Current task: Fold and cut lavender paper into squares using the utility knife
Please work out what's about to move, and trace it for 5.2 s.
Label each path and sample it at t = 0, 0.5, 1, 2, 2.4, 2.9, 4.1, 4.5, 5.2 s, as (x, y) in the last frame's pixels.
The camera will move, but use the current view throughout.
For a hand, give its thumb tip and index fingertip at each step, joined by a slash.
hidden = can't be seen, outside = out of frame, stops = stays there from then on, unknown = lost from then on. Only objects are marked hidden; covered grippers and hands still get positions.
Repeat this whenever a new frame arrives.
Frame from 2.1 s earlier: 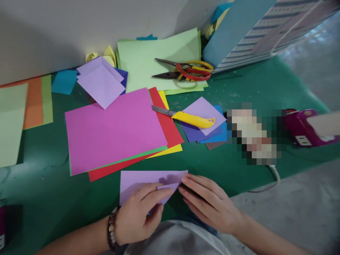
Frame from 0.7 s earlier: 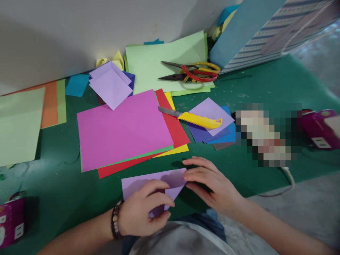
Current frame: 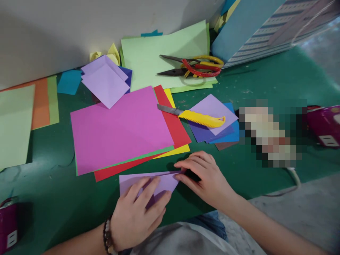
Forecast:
right hand: (177, 174)/(176, 167) (190, 195)/(178, 188) (191, 200)/(176, 191) (189, 200)/(172, 188) (187, 201)/(172, 188) (187, 198)/(173, 186) (189, 200)/(174, 187) (189, 199)/(175, 186) (187, 197)/(174, 185)

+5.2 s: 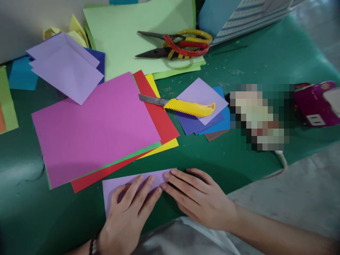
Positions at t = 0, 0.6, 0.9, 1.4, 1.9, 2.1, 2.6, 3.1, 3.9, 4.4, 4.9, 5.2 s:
large lavender paper sheet: (132, 193) (134, 194) (134, 195) (134, 193) (134, 196) (133, 197) (136, 200) (141, 219) (142, 223) (142, 223) (142, 222) (145, 223)
left hand: (147, 204)/(160, 190) (149, 207)/(160, 192) (151, 209)/(161, 192) (150, 209)/(160, 191) (152, 211)/(160, 193) (151, 210)/(160, 193) (144, 200)/(142, 173) (139, 202)/(142, 204) (141, 207)/(141, 215) stops
right hand: (177, 198)/(163, 187) (179, 194)/(168, 186) (179, 191)/(169, 182) (188, 181)/(180, 173) (173, 176)/(176, 172) (172, 175)/(177, 176) (171, 177)/(174, 165) (163, 183)/(165, 179) (166, 180)/(166, 182) (167, 180)/(165, 182) (168, 179)/(167, 182) (174, 170)/(167, 179)

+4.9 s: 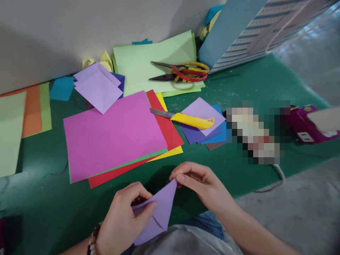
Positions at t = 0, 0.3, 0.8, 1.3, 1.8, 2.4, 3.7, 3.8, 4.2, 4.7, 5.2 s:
large lavender paper sheet: (153, 212) (155, 213) (155, 215) (156, 214) (157, 217) (156, 223) (151, 220) (150, 220) (142, 209) (140, 202) (141, 201)
left hand: (151, 202)/(150, 208) (152, 202)/(150, 208) (153, 203)/(149, 209) (154, 202)/(150, 206) (155, 205)/(153, 208) (155, 207)/(156, 208) (151, 199)/(155, 204) (151, 200)/(155, 204) (144, 191)/(144, 182) (143, 203)/(147, 190) (152, 202)/(149, 192)
right hand: (176, 176)/(175, 180) (181, 168)/(175, 177) (175, 175)/(179, 179) (178, 173)/(179, 178) (167, 187)/(171, 187) (168, 185)/(172, 187) (167, 188)/(161, 179) (163, 192)/(160, 187) (158, 177)/(160, 183) (157, 171)/(160, 178) (156, 173)/(156, 174)

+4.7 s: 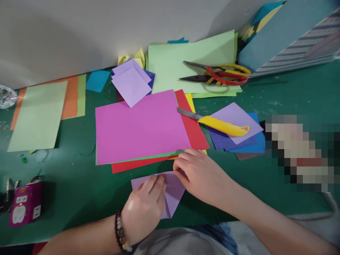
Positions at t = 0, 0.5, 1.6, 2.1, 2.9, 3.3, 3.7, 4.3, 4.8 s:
left hand: (161, 193)/(165, 183) (169, 196)/(167, 186) (169, 195)/(167, 184) (174, 205)/(166, 185) (176, 209)/(167, 183) (172, 212)/(166, 184) stops
right hand: (177, 167)/(180, 174) (177, 169)/(177, 170) (180, 207)/(177, 209) (188, 206)/(184, 203) (186, 193)/(192, 201) (191, 179)/(197, 188) (204, 163)/(208, 171) (204, 159)/(205, 164) (199, 163)/(198, 167)

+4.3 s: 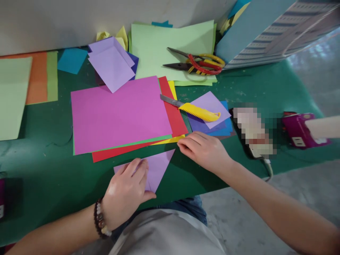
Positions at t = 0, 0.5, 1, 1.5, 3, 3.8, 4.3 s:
left hand: (153, 195)/(148, 167) (153, 195)/(148, 170) (153, 194)/(148, 170) (154, 194)/(149, 171) (153, 192)/(148, 172) (151, 190)/(149, 168) (152, 184)/(149, 169)
right hand: (182, 143)/(182, 148) (177, 147)/(177, 152) (177, 150)/(176, 152) (174, 159)/(171, 160) (184, 159)/(181, 159) (180, 147)/(180, 151) (170, 165)/(172, 170)

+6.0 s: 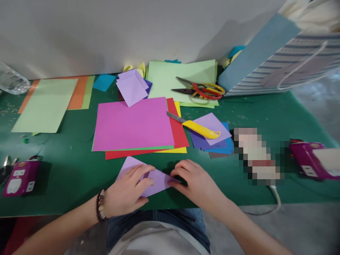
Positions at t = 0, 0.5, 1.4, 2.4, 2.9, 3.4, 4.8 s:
large lavender paper sheet: (142, 179) (139, 196) (147, 144) (117, 190) (151, 152) (162, 171) (166, 168)
left hand: (144, 194)/(152, 186) outside/(171, 219) (152, 156)/(154, 156) (134, 171)/(135, 182) (155, 165)/(156, 163) (160, 182)/(163, 192) (158, 176)/(153, 178)
right hand: (171, 180)/(172, 177) (181, 194)/(180, 186) (198, 174)/(190, 162) (179, 196)/(178, 194) (183, 195)/(183, 200) (181, 186)/(170, 182) (178, 177)/(173, 172)

